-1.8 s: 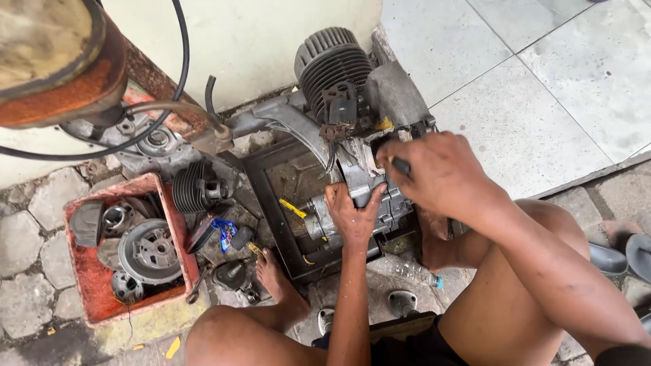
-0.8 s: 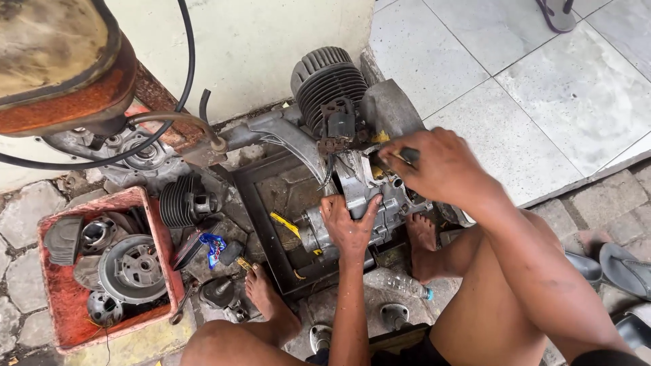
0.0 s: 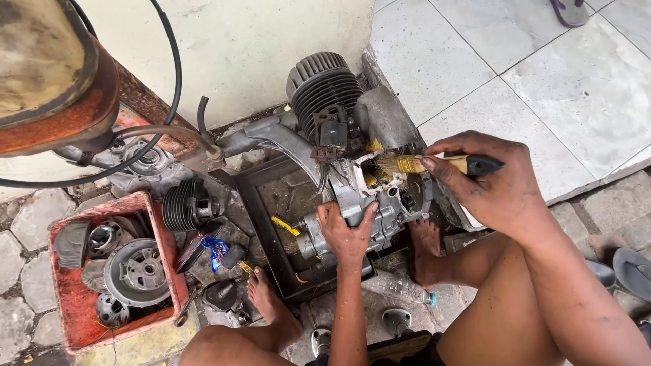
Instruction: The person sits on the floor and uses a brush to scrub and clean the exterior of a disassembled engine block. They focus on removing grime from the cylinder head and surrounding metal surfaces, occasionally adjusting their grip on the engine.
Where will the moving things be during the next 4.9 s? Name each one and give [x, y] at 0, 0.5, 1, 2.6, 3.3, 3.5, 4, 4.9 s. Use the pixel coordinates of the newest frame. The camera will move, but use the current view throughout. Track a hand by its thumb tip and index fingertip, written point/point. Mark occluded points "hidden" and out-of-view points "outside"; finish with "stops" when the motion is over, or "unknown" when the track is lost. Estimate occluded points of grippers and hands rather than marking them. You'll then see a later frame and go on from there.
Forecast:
wooden paintbrush with yellow band and black handle tip: [437, 164] [472, 144] [481, 141] [467, 165] [426, 158] [431, 152] [434, 148] [406, 180]
left hand: [377, 205]/[345, 211] [370, 217]/[344, 212] [402, 182]/[379, 173] [397, 189]/[380, 172] [383, 186]/[378, 188] [366, 181]/[376, 202] [364, 177]/[363, 181] [363, 200]/[356, 154]
right hand: [427, 161]/[427, 157] [479, 124]/[486, 132] [484, 127]/[493, 126] [482, 162]/[473, 162] [420, 157]/[422, 148] [423, 149]/[424, 142] [425, 144]/[424, 140] [399, 185]/[391, 178]

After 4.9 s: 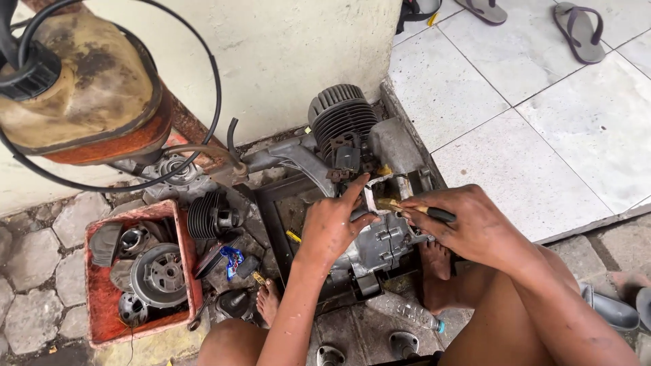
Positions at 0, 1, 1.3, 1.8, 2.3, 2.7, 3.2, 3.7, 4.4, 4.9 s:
wooden paintbrush with yellow band and black handle tip: [411, 208] [445, 205] [449, 201] [444, 196] [459, 214] [466, 221] [466, 220] [470, 221] [455, 233] [449, 236]
left hand: [371, 224]/[367, 182] [414, 218]/[398, 199] [385, 208]/[383, 215] [403, 251]/[375, 187] [385, 250]/[379, 228] [419, 272]/[379, 241] [441, 265]/[384, 239] [393, 234]/[394, 246] [385, 221]/[393, 247] [387, 220]/[379, 255]
right hand: [404, 213]/[397, 206] [447, 193]/[436, 197] [467, 180]/[452, 191] [456, 177]/[446, 185] [486, 187]/[483, 203] [493, 192]/[488, 208] [492, 193]/[489, 216] [502, 192]/[507, 206] [491, 249]/[467, 227] [473, 255]/[453, 242]

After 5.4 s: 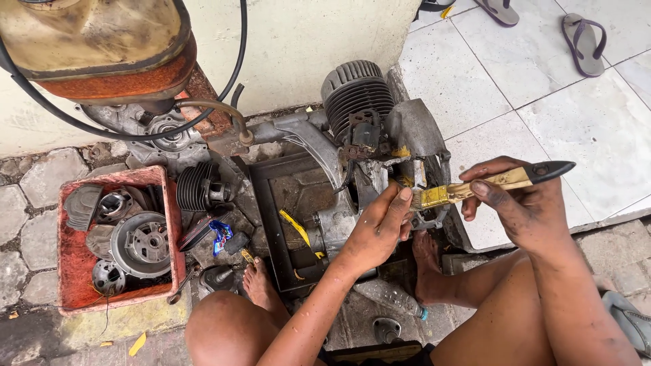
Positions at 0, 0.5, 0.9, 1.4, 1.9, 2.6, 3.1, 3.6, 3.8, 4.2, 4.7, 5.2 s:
wooden paintbrush with yellow band and black handle tip: [476, 187] [464, 140] [487, 139] [449, 125] [384, 109] [379, 119] [379, 107] [391, 90] [389, 86] [386, 103] [414, 115] [416, 146]
left hand: [410, 192]/[404, 212] [396, 187]/[382, 189] [398, 204]/[387, 182] [372, 223]/[392, 191] [377, 225]/[397, 191] [373, 220]/[395, 198] [374, 223]/[396, 193] [371, 229]/[393, 196] [367, 231]/[394, 194] [388, 222]/[394, 199] [387, 222]/[394, 198] [379, 223]/[392, 192]
right hand: [475, 187]/[467, 175] [461, 148]/[460, 131] [491, 143]/[487, 132] [442, 129]/[438, 122] [383, 126]/[410, 129] [376, 132]/[396, 126] [381, 124]/[403, 126] [384, 97]/[399, 117] [381, 104]/[398, 122] [379, 124]/[397, 125] [405, 120]/[409, 119] [407, 139]/[401, 147]

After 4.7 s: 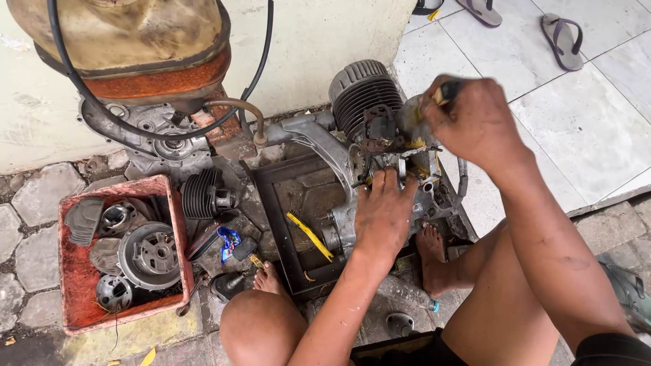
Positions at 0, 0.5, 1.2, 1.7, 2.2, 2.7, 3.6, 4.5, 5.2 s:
wooden paintbrush with yellow band and black handle tip: [431, 104] [437, 131] [421, 135] [411, 119] [443, 151] [428, 169] [433, 178] [469, 204] [512, 169]
left hand: [406, 210]/[411, 186] [398, 211]/[409, 181] [406, 210]/[412, 177] [407, 210]/[411, 177] [408, 210]/[413, 174] [408, 212]/[406, 178] [403, 216]/[407, 180] [447, 209]/[428, 191] [409, 192]/[400, 171]
right hand: [424, 109]/[426, 108] [429, 125]/[423, 134] [413, 134]/[403, 128] [404, 133]/[400, 127] [433, 158]/[425, 146] [433, 190]/[412, 173] [436, 191]/[417, 169] [456, 217]/[446, 196] [513, 161]/[501, 158]

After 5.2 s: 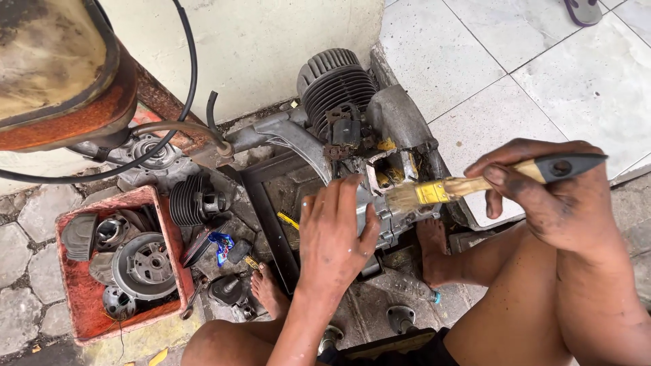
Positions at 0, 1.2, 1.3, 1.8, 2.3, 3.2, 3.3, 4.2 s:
wooden paintbrush with yellow band and black handle tip: [482, 183] [437, 194] [438, 197] [449, 205] [451, 196] [450, 203] [447, 195] [415, 181]
left hand: [375, 207]/[363, 185] [366, 232]/[364, 217] [367, 233]/[368, 217] [390, 247]/[390, 236] [426, 252]/[387, 212] [365, 204]/[377, 247] [367, 199]/[389, 225] [370, 191]/[362, 163]
right hand: [482, 174]/[470, 170] [440, 178]/[426, 186] [441, 182]/[426, 189] [464, 180]/[446, 191] [464, 162]/[449, 179] [468, 181]/[453, 181] [463, 174]/[449, 176] [408, 184]/[410, 177]

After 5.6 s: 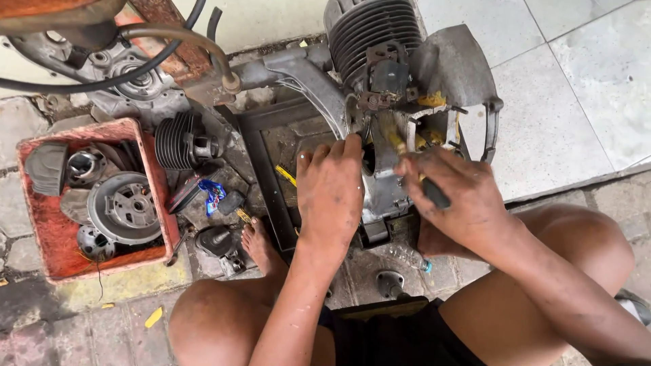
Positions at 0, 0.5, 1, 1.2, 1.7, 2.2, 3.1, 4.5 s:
wooden paintbrush with yellow band and black handle tip: [413, 171] [413, 171] [415, 182] [415, 202] [420, 204] [410, 180] [415, 237] [447, 205]
left hand: [356, 160]/[356, 159] [350, 163]/[358, 157] [353, 165]/[363, 156] [354, 167]/[363, 157] [351, 172]/[360, 147] [343, 167]/[354, 151] [353, 155]/[351, 148] [353, 155]/[355, 147]
right hand: [407, 169]/[408, 170] [404, 178]/[406, 183] [412, 190]/[415, 196] [414, 209]/[417, 214] [417, 219]/[422, 216] [409, 198]/[409, 196] [415, 245]/[423, 253] [444, 206]/[432, 209]

